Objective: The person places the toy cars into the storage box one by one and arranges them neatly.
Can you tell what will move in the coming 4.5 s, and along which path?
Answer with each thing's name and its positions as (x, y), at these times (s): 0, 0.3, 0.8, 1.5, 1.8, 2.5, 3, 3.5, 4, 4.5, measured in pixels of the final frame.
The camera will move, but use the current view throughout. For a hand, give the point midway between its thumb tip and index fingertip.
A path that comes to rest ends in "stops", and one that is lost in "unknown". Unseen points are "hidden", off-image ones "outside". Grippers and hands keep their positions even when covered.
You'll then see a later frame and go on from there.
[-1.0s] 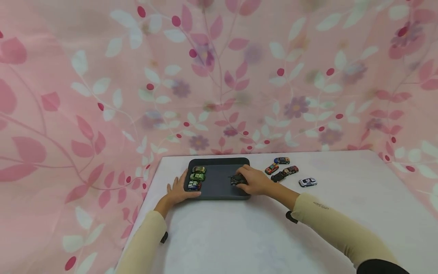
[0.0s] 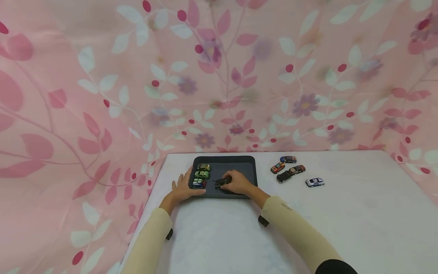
right hand: (220, 185) (219, 184) (217, 184) (218, 185) (217, 185) (226, 169) (273, 167) (307, 175) (315, 182) (308, 190)

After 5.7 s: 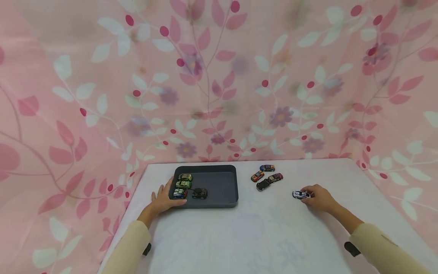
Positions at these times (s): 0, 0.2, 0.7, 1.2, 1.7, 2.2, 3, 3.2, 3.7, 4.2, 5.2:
white and blue toy car: (301, 195) (296, 194) (281, 190) (261, 176) (241, 169) (222, 169) (206, 181) (205, 182) stops
right hand: (301, 198) (296, 197) (281, 192) (260, 177) (239, 171) (220, 172) (204, 183) stops

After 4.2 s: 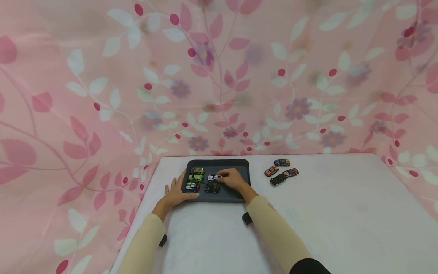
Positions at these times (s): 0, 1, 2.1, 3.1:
right hand: (215, 178) (214, 178) (251, 162) (285, 160)

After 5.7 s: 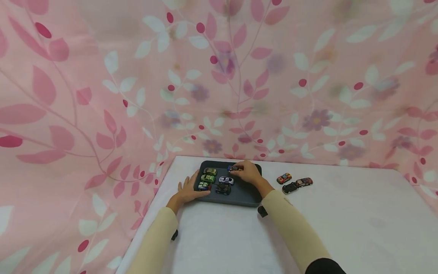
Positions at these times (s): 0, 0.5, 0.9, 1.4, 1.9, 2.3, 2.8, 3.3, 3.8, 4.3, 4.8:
right hand: (230, 170) (230, 171) (232, 173) (232, 173) (231, 173) (231, 172) (246, 157) (277, 163) (284, 169) (299, 173) (302, 182)

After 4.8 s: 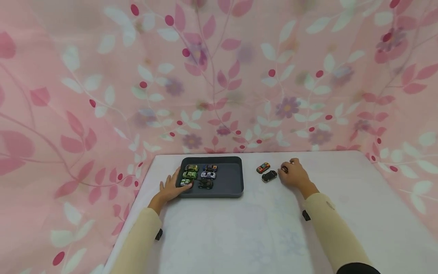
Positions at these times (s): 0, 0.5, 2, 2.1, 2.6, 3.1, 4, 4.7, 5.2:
red and black toy car: (286, 168) (295, 167) (237, 165) (234, 167) (228, 177) (227, 182) stops
right hand: (280, 170) (295, 169) (234, 167) (232, 169) (225, 178) (225, 183) (227, 184) (226, 166) (259, 157)

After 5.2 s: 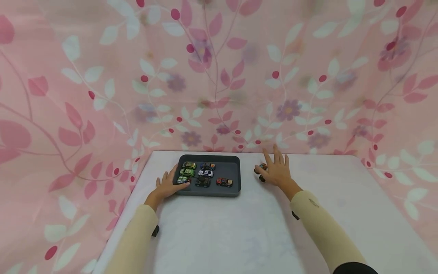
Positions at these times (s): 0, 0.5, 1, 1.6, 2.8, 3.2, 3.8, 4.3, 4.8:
white toy car with red markings and black underside: (264, 177) (264, 177) (267, 176) (270, 180) (257, 185) (255, 184) (249, 162) (234, 164) (225, 169)
right hand: (258, 157) (269, 166) (263, 182) (265, 182) (258, 186) (254, 186) (248, 166) (232, 166) (223, 171)

